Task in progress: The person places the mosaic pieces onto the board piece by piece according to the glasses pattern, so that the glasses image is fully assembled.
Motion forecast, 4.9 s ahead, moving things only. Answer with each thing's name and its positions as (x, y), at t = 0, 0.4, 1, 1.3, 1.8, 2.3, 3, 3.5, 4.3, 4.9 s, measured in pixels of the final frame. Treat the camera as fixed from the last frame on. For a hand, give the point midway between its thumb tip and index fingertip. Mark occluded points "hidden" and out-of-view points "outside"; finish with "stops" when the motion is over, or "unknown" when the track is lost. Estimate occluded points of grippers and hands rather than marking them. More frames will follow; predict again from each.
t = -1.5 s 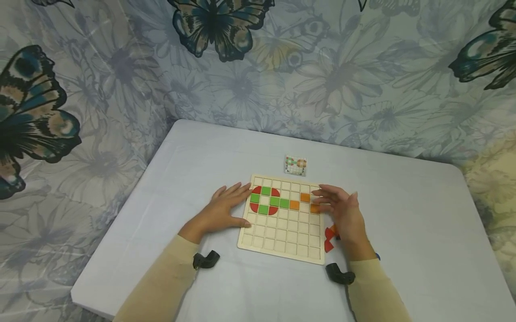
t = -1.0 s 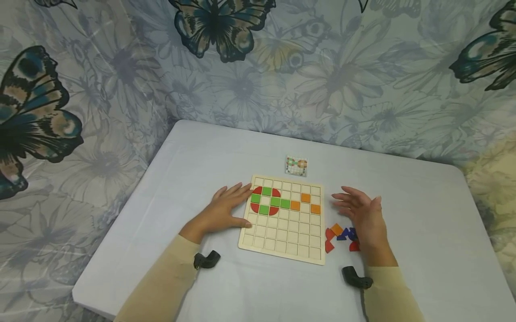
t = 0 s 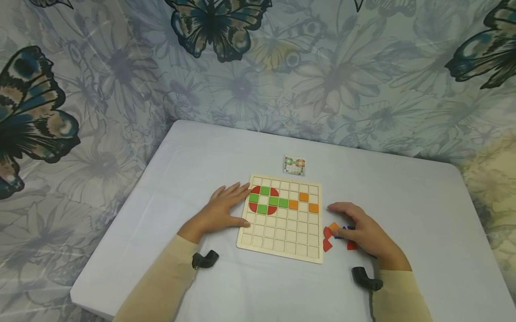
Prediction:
orange square tile: (334, 227) (335, 220) (337, 219) (339, 219) (340, 217) (335, 210) (313, 212) (303, 215) stops
right hand: (337, 221) (341, 218) (343, 220) (343, 221) (346, 214) (345, 209) (324, 211) (314, 215) (314, 213) (318, 209)

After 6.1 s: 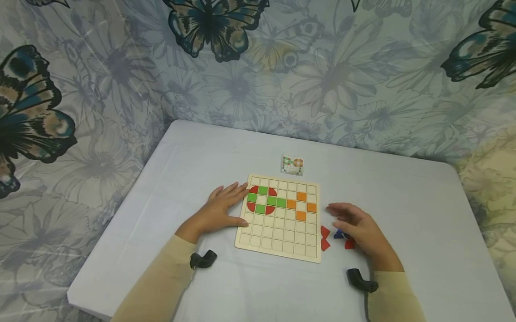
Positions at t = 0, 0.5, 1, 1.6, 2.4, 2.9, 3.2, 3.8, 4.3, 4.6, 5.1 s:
red quarter-circle tile: (325, 232) (325, 231) (326, 222) (326, 223) (330, 226) (331, 224) (332, 224) (333, 223) (334, 220) (336, 218) (337, 216)
right hand: (338, 213) (329, 224) (331, 223) (332, 226) (337, 228) (339, 226) (340, 227) (341, 227) (344, 223) (345, 222) (348, 220)

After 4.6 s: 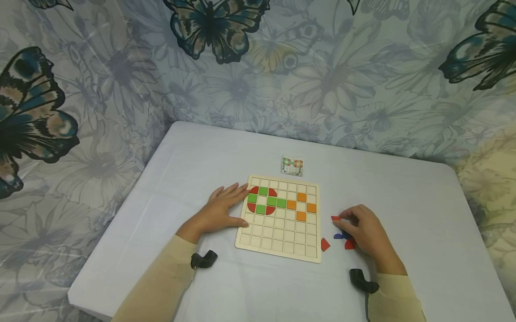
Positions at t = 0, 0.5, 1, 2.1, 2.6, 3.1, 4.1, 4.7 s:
red quarter-circle tile: (336, 218) (337, 216) (338, 212) hidden (329, 201) (315, 194) (291, 195) (292, 195)
right hand: (345, 223) (348, 221) (346, 214) (342, 218) (335, 197) (323, 189) (300, 191) (297, 194)

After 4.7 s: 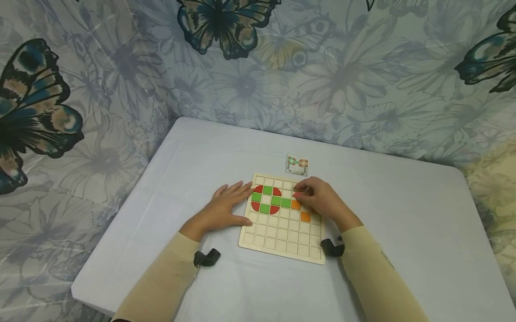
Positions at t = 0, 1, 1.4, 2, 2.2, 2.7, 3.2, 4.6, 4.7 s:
red quarter-circle tile: (329, 246) (329, 246) (329, 246) (329, 246) (329, 246) (329, 246) (329, 246) (336, 233) (336, 233)
right hand: (302, 194) (303, 198) (305, 193) (312, 183) (325, 177) (371, 180) (383, 197) (341, 235) (342, 235)

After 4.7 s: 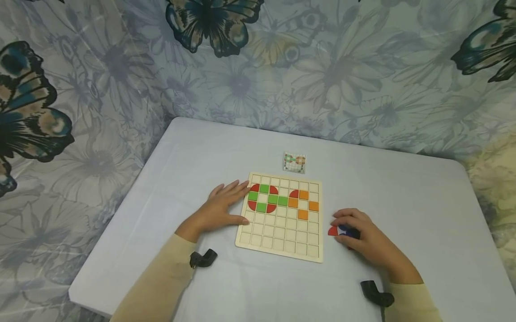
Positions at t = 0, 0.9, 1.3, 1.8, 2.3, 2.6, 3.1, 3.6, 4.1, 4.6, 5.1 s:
red quarter-circle tile: (333, 231) (339, 225) (345, 217) (342, 212) (329, 196) (321, 195) (314, 196) stops
right hand: (340, 233) (342, 225) (348, 218) (349, 208) (336, 193) (329, 192) (324, 195) (324, 194) (325, 192) (326, 191) (332, 184)

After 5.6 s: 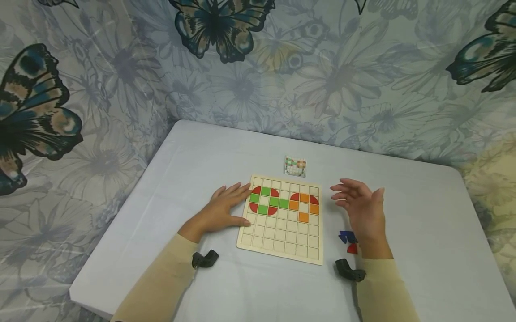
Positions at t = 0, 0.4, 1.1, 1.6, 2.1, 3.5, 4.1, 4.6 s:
red quarter-circle tile: (364, 245) (364, 245) (364, 245) (366, 242) (372, 244) (378, 237) (380, 232) (359, 232)
right hand: (365, 184) (385, 195) (387, 220) (372, 239) (375, 244) (388, 240) (388, 233) (365, 231)

